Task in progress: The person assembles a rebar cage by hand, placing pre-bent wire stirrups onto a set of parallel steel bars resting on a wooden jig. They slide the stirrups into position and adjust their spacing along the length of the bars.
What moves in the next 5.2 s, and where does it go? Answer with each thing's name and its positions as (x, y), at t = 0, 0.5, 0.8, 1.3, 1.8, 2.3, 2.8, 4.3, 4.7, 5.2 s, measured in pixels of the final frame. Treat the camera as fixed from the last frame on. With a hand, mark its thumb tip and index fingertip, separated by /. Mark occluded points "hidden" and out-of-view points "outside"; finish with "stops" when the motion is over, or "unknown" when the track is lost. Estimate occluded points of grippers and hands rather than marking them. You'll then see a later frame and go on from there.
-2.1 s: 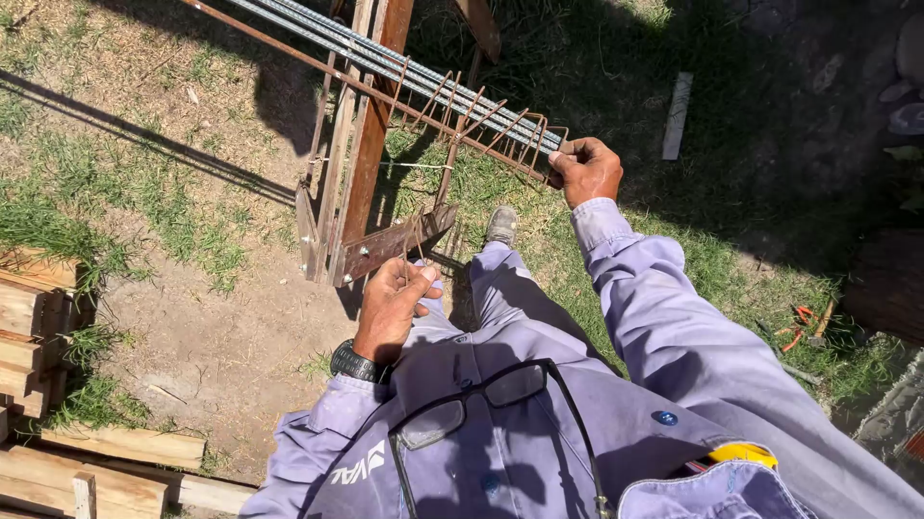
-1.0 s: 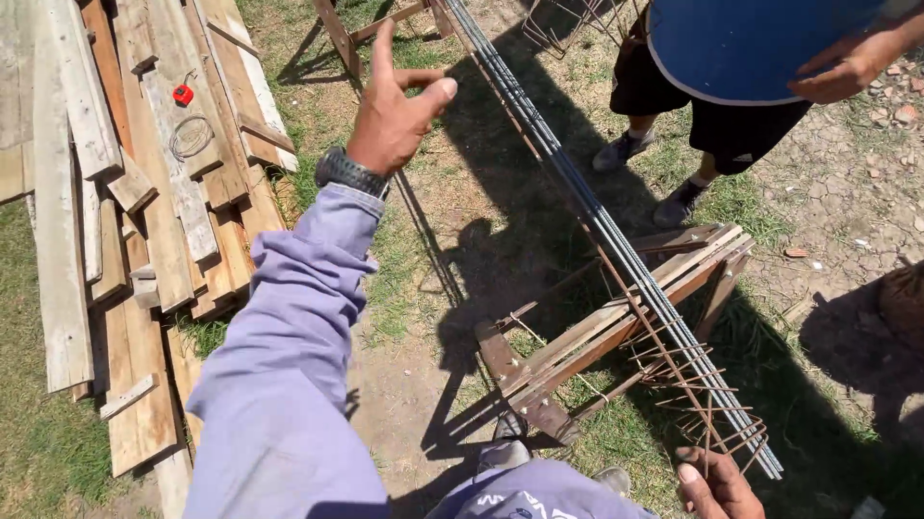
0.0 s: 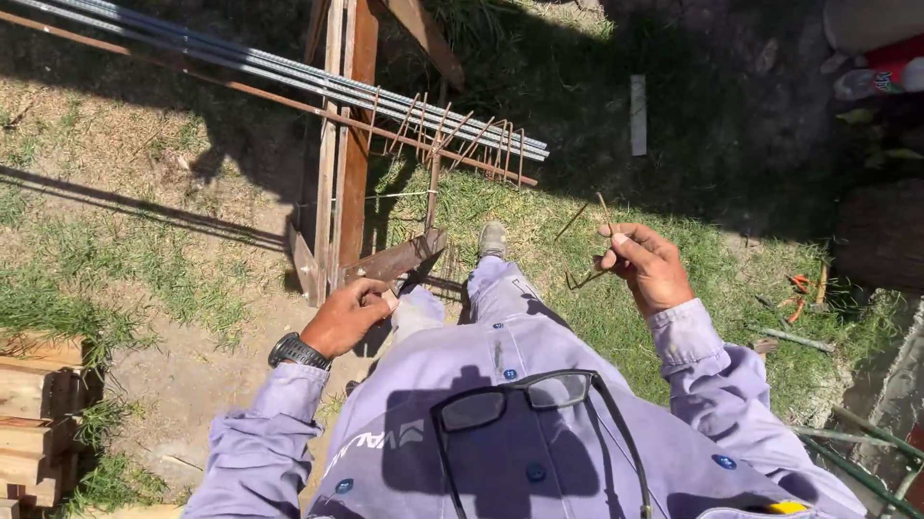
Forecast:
long rusty steel rod: (274, 98) (274, 98) (274, 98) (274, 98) (274, 98) (267, 89) (269, 92) (293, 112) (299, 118) (295, 105)
bunch of rusty wire stirrups: (455, 140) (455, 140) (455, 140) (455, 140) (455, 140) (455, 140) (452, 139) (436, 124) (432, 126) (428, 122)
rusty wire stirrup: (585, 242) (577, 196) (560, 164) (526, 160) (517, 154) (516, 161) hidden hidden hidden hidden
left hand: (388, 311)/(386, 290) (409, 313)/(402, 303) (414, 318)/(407, 309) (414, 321)/(406, 309) (373, 216)/(369, 211) (382, 122)/(380, 125) (408, 129)/(411, 135) (439, 151)/(433, 150) (437, 150)/(429, 152) (431, 147)/(425, 146)
right hand: (611, 235)/(601, 226) (594, 200)/(592, 195) (563, 177)/(567, 173) (532, 171)/(535, 167) (518, 167)/(519, 168) (510, 164)/(510, 168) (479, 152)/(478, 159) (450, 165)/(451, 147) (558, 166)/(568, 173) (546, 145)/(530, 142)

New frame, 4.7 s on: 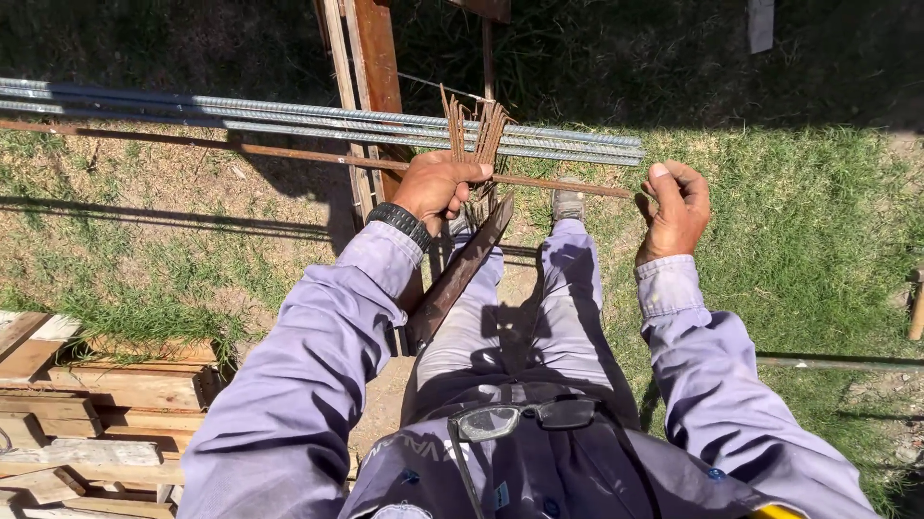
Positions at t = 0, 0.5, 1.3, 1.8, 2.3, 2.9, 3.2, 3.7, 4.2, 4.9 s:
bundle of grey steel bars: (325, 123) (325, 123) (255, 118) (207, 121) (254, 118) (304, 110) (313, 106) (316, 108) (331, 151) (331, 151)
long rusty steel rod: (318, 156) (307, 149) (238, 166) (179, 171) (217, 166) (272, 150) (278, 146) (279, 145) (264, 145) (264, 145)
bunch of rusty wire stirrups: (474, 137) (468, 136) (383, 144) (286, 147) (152, 139) (186, 107) (191, 108) (176, 107) stops
left hand: (485, 173)/(475, 173) (477, 174)/(469, 168) (391, 194)/(368, 203) (294, 213)/(268, 223) (157, 178)/(121, 188) (168, 118)/(161, 130) (156, 119)/(160, 139) (96, 114)/(89, 121) (90, 100)/(105, 98) outside
right hand: (653, 164)/(667, 163) (634, 138)/(609, 131) (675, 151)/(643, 147) (689, 148)/(652, 145) (683, 144)/(649, 140) (656, 128)/(633, 127) (649, 125)/(625, 125) (651, 120)/(614, 132) outside outside

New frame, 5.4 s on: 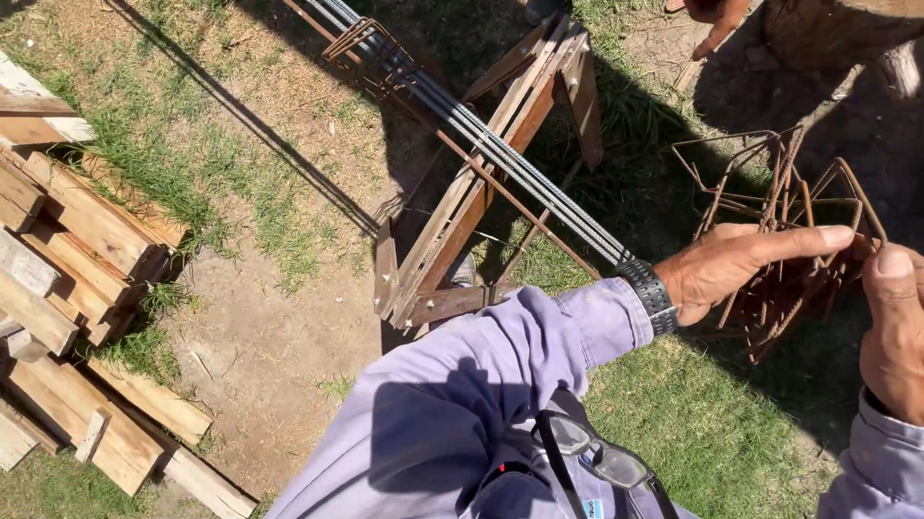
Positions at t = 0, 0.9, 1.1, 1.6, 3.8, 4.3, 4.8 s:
tangled bunch of rusty wire stirrups: (780, 238) (628, 448) (627, 457) (829, 475) hidden hidden (855, 456)
rusty wire stirrup: hidden hidden hidden hidden (610, 214) (662, 226) (776, 311)
left hand: (839, 243)/(853, 248) outside/(647, 518) outside outside (616, 226)/(608, 216) (681, 207)/(668, 208) (783, 326)/(789, 317)
right hand: (892, 252)/(856, 265) outside outside outside/(789, 465) unknown

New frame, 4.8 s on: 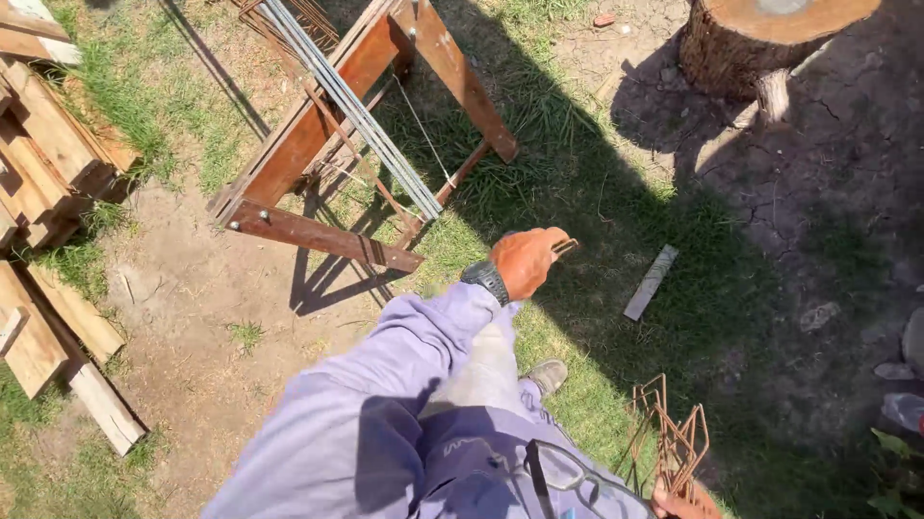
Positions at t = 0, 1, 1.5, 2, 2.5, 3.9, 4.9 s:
tangled bunch of rusty wire stirrups: (667, 440) (591, 403) (546, 395) (488, 292) (376, 280) (133, 278) (71, 270)
rusty wire stirrup: (563, 247) (405, 146) (344, 83) stops
left hand: (556, 255)/(564, 247) (390, 153)/(402, 136) (332, 89)/(343, 73) (389, 249)/(398, 275) (356, 263)/(405, 293) (131, 329)/(149, 319) (79, 311)/(96, 319)
right hand: (653, 485)/(663, 492) (573, 448)/(575, 441) (518, 439)/(568, 452) (459, 349)/(466, 345) (313, 321)/(371, 297) (141, 343)/(155, 345) (148, 297)/(158, 308)

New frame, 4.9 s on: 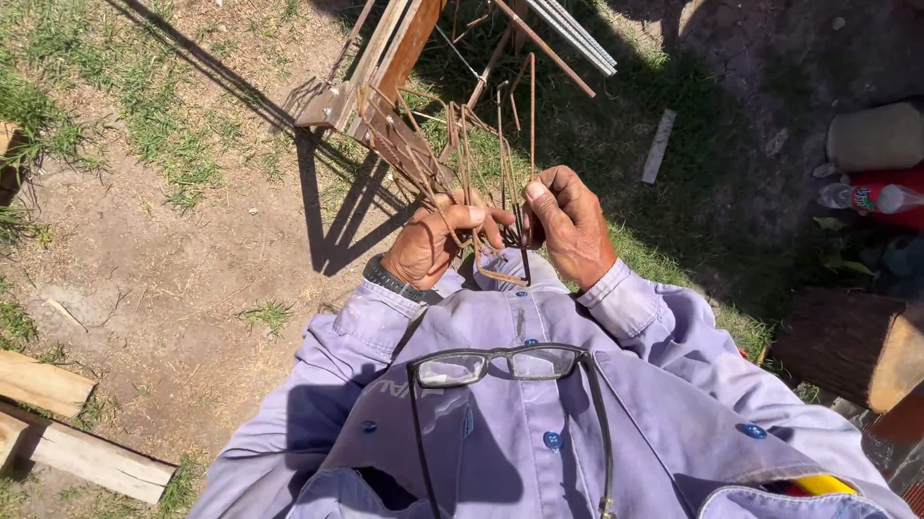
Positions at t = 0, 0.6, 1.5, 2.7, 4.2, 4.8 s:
tangled bunch of rusty wire stirrups: (448, 173) (412, 177) (360, 186) (363, 132) (348, 136) (327, 143)
rusty wire stirrup: (523, 151) (635, 115) (648, 140) (519, 20) outside outside
rusty wire stirrup: hidden hidden hidden hidden (415, 164) (436, 144)
left hand: (485, 212)/(491, 222) (451, 205)/(459, 212) (391, 203)/(390, 207) (395, 156)/(404, 161) (405, 173)/(408, 175) (390, 183)/(395, 187)
right hand: (531, 186)/(526, 201) (666, 157)/(647, 165) (693, 146)/(686, 136) outside (447, 207)/(457, 213) (488, 174)/(489, 171)

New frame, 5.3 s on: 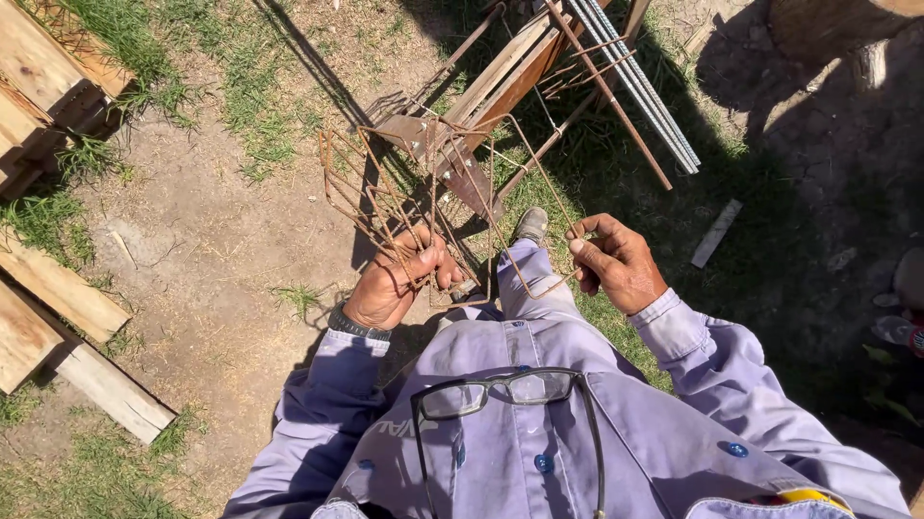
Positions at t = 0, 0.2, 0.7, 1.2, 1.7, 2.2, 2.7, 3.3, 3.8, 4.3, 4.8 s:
tangled bunch of rusty wire stirrups: (390, 202) (388, 208) (367, 199) (395, 201) (446, 148) (499, 119) (485, 91) (449, 103) (468, 68) (491, 40) (506, 54)
rusty wire stirrup: (527, 209) (532, 211) (608, 241) (723, 265) (774, 170) (719, 120) (662, 90) (632, 76) (655, 57) stops
rusty wire stirrup: hidden hidden hidden hidden hidden hidden hidden hidden (495, 153) (541, 118) (592, 134)
left hand: (436, 249)/(439, 259) (432, 250)/(436, 261) (403, 236)/(406, 246) (420, 234)/(424, 243) (465, 185)/(468, 196) (520, 165)/(521, 171) (510, 148)/(503, 160) (475, 146)/(471, 157) (489, 123)/(485, 144) (513, 97)/(503, 127) (519, 102)/(499, 134)
right hand: (569, 243)/(569, 240) (577, 243)/(575, 239) (655, 254)/(651, 249) (741, 252)/(743, 266) (781, 198)/(762, 211) (678, 158)/(674, 170) (625, 125)/(621, 129) (613, 117)/(613, 119) (490, 179)/(492, 181) (560, 180)/(579, 155) (606, 183)/(598, 178)

